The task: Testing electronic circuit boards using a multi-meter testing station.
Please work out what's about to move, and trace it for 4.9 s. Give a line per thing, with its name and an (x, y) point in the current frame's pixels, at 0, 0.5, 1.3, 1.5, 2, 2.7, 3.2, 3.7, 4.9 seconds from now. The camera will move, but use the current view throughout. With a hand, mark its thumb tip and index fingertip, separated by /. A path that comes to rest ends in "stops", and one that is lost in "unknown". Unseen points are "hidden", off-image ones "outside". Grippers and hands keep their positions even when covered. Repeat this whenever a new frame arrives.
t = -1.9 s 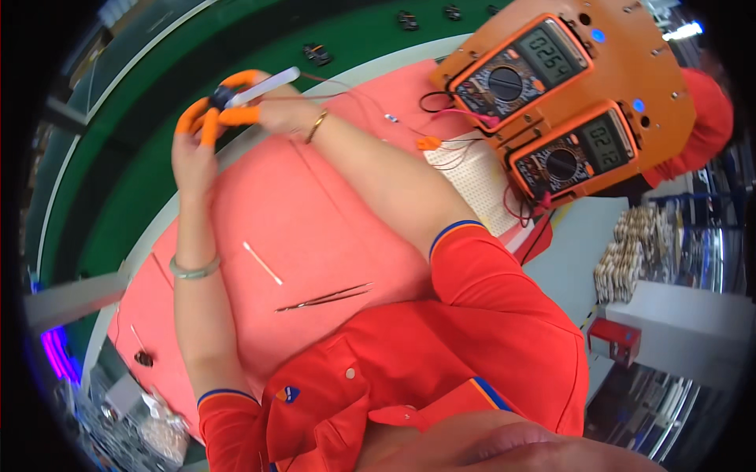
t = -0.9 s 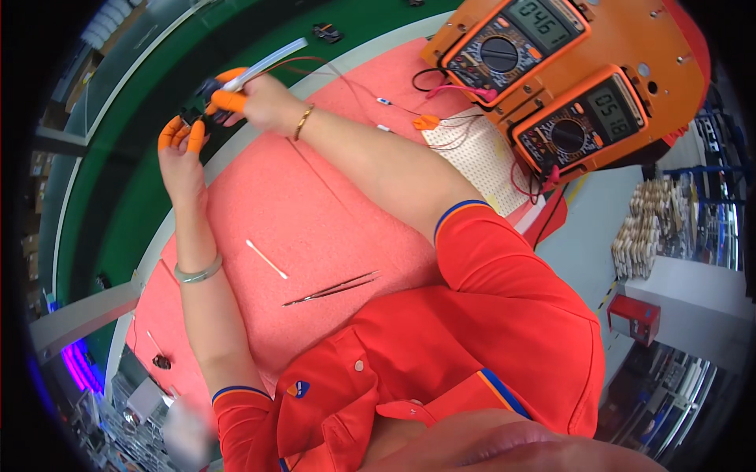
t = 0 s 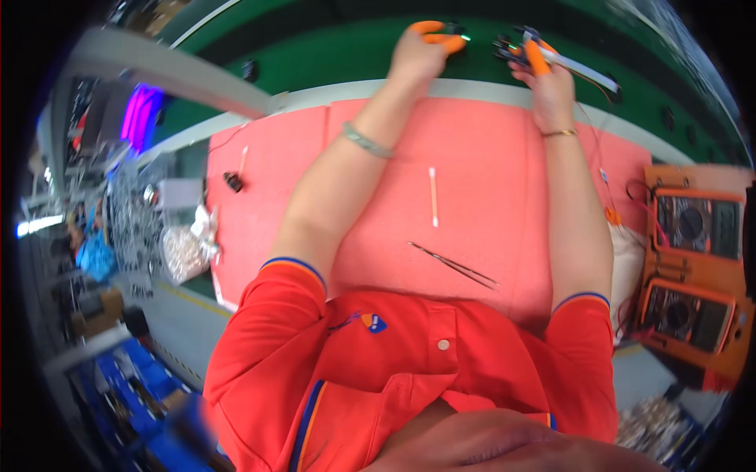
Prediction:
wired test probe with white tube: (553, 57) (555, 56) (541, 55) (542, 59) (549, 55) (551, 57) (548, 58) (548, 59) (523, 53)
black circuit board module: (452, 35) (645, 117) stops
black circuit board module: (249, 71) (251, 69) (458, 60) (463, 57) (493, 56) (498, 61) (496, 60) (495, 62) (569, 64)
black circuit board module: hidden hidden (215, 96) (215, 96) hidden hidden (436, 35) (430, 39) (456, 44)
left hand: (457, 34)/(445, 30) (289, 41)/(281, 36) (480, 61)/(480, 29) (488, 61)/(481, 29) (285, 71)/(276, 51) (278, 93)/(271, 77) (455, 49)/(443, 39) (457, 38)/(453, 28) (449, 37)/(436, 26)
right hand: (531, 48)/(525, 41) (531, 51)/(523, 44) (507, 55)/(501, 45) (516, 52)/(513, 40) (530, 48)/(519, 34) (529, 53)/(520, 37) (530, 54)/(520, 40) (532, 55)/(522, 41) (498, 56)/(507, 38)

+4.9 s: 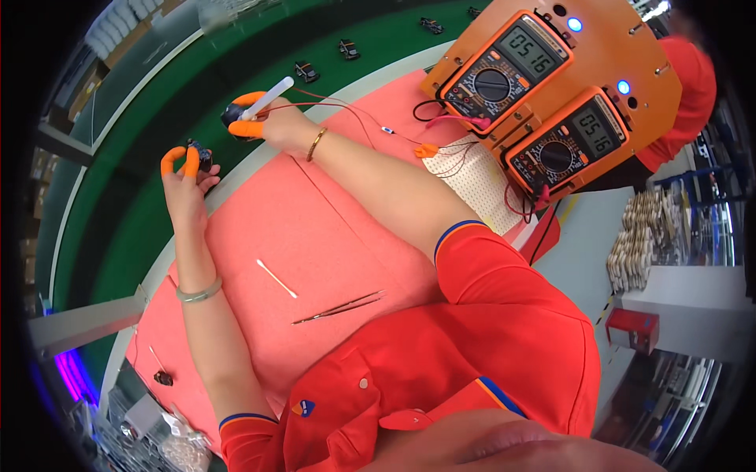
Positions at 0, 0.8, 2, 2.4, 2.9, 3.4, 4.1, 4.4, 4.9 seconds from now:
wired test probe with white tube: (253, 109) (273, 90) (263, 92) (258, 100) (252, 115) (285, 78) (274, 91) (239, 127) (239, 127)
black circuit board module: (235, 118) (230, 123) (246, 110) (219, 136) (201, 144) (237, 104) (227, 123) (224, 153) (232, 154)
black circuit board module: (198, 157) (194, 152) (189, 177) (214, 151) (197, 148) (186, 156) (204, 164) (209, 149) (209, 155)
left hand: (197, 150)/(187, 147) (210, 147)/(201, 139) (188, 184)/(178, 173) (227, 147)/(229, 135) (223, 148)/(220, 139) (205, 151)/(197, 126) (205, 153)/(186, 140) (214, 145)/(208, 134) (205, 150)/(200, 139)
right hand: (235, 131)/(236, 107) (251, 104)/(245, 98) (242, 110)/(238, 106) (242, 118)/(235, 111) (232, 130)/(228, 115) (263, 87)/(264, 78) (252, 104)/(249, 92) (225, 152)/(224, 134) (221, 154)/(220, 139)

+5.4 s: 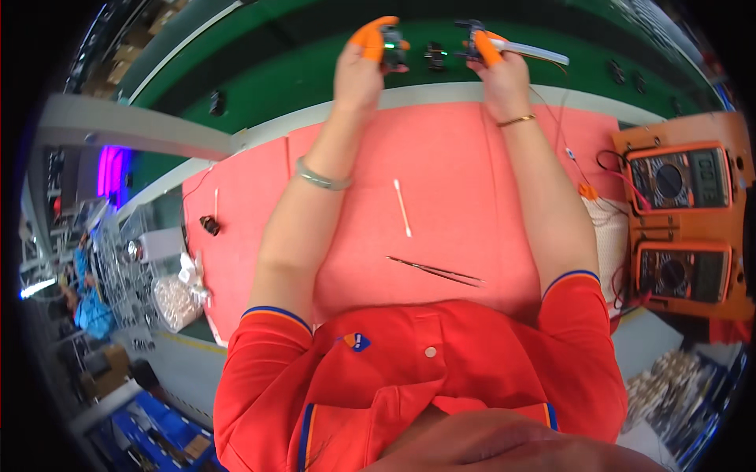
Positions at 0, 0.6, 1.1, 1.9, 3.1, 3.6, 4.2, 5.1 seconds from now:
wired test probe with white tube: (502, 45) (496, 43) (498, 44) hidden (475, 47) (497, 44) (514, 41) (515, 44)
black circuit board module: (393, 47) (390, 47) (327, 64) (429, 34) (432, 49) (458, 41) (485, 40) (488, 41)
left hand: (379, 33)/(392, 22) (391, 43)/(397, 31) (322, 50)/(315, 45) (432, 44)/(419, 36) (424, 51)/(415, 32) (441, 50)/(425, 20) (458, 53)/(451, 23) (458, 53)/(455, 22)

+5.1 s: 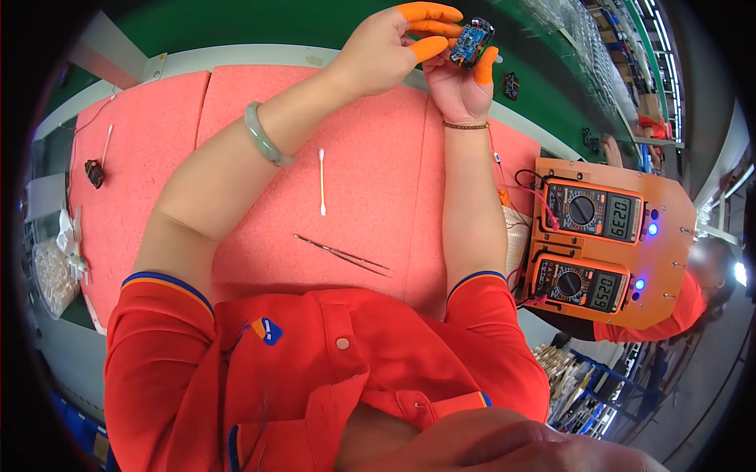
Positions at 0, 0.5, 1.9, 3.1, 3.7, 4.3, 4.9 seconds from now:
wired test probe with white tube: (495, 57) hidden (455, 48) hidden hidden hidden hidden
black circuit board module: (512, 85) (512, 85) (512, 85) (512, 85) (499, 55) (516, 50) (556, 43)
black circuit board module: (470, 44) (453, 39) (433, 36) (481, 178) (480, 183) (478, 134) (476, 142)
left hand: (445, 43)/(456, 15) (438, 59)/(450, 11) (433, 58)/(428, 10) (454, 182)/(496, 161) (453, 190)/(500, 166) (457, 155)/(489, 115) (456, 160)/(493, 122)
right hand: (500, 54)/(461, 28) (476, 35)/(439, 15) (520, 69)/(529, 80) (507, 48)/(496, 39) (506, 55)/(501, 51) (516, 80)/(529, 80) (524, 48)/(525, 33)

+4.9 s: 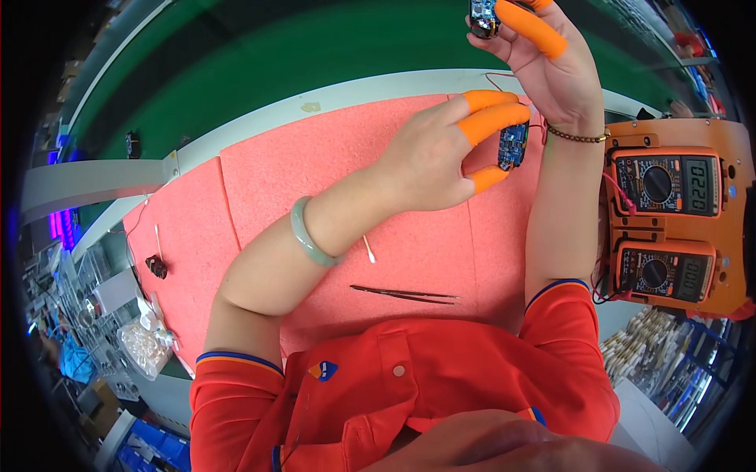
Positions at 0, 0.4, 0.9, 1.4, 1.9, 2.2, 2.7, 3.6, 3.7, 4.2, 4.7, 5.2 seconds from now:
wired test probe with white tube: hidden hidden hidden hidden hidden (377, 108) (406, 115) (445, 126) (442, 123) hidden hidden hidden
black circuit board module: (483, 17) (479, 20) (478, 20) hidden hidden hidden hidden (423, 146) (429, 147) hidden hidden hidden
black circuit board module: (513, 143) (514, 145) (513, 145) (501, 112) (474, 93) (418, 150) (380, 248) (100, 368) (85, 375) (80, 345) (80, 335) hidden
left hand: (497, 168)/(523, 113) (496, 168)/(522, 117) (494, 167)/(522, 118) (497, 146)/(504, 83) (456, 110)/(446, 71) (368, 185)/(363, 176) (320, 292)/(308, 298) (107, 368)/(94, 370) (92, 377)/(89, 379) (83, 343)/(84, 348) (84, 336)/(83, 339) (62, 358)/(61, 360)
right hand: (517, 6)/outside (517, 14)/outside (505, 9)/outside (516, 6)/(511, 9) (485, 58)/(461, 45) (419, 98)/(402, 96) (376, 177)/(355, 174) (436, 138)/(425, 123) (446, 138)/(435, 125) (478, 121)/(472, 107) (497, 112)/(496, 98) (501, 121)/(494, 102)

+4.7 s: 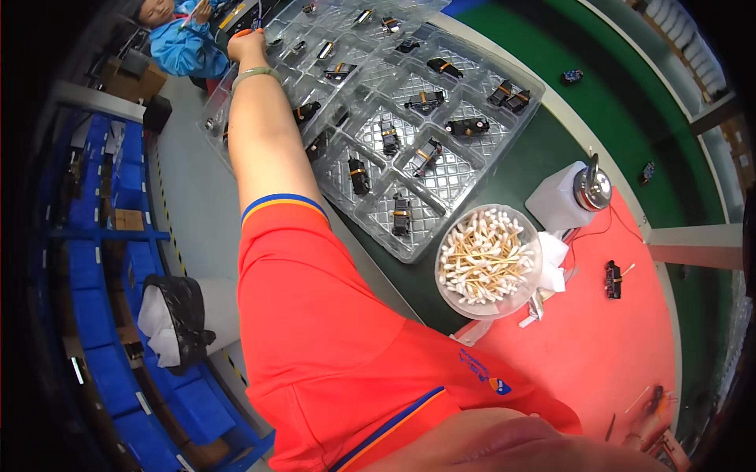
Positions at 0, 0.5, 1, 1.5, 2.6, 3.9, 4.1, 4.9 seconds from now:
wired test probe with white tube: hidden hidden (668, 393) (698, 369) stops
black circuit board module: hidden hidden (656, 391) (695, 357) (693, 348) (697, 350) stops
black circuit board module: hidden hidden hidden (692, 276) hidden (692, 336) stops
left hand: (259, 33)/(251, 31) outside outside (692, 282)/(701, 264) (670, 206)/(669, 193) (690, 339)/(694, 332) stops
right hand: (668, 397)/(669, 388) (662, 397)/(665, 386) (662, 396)/(664, 384) (698, 364)/(702, 353) stops

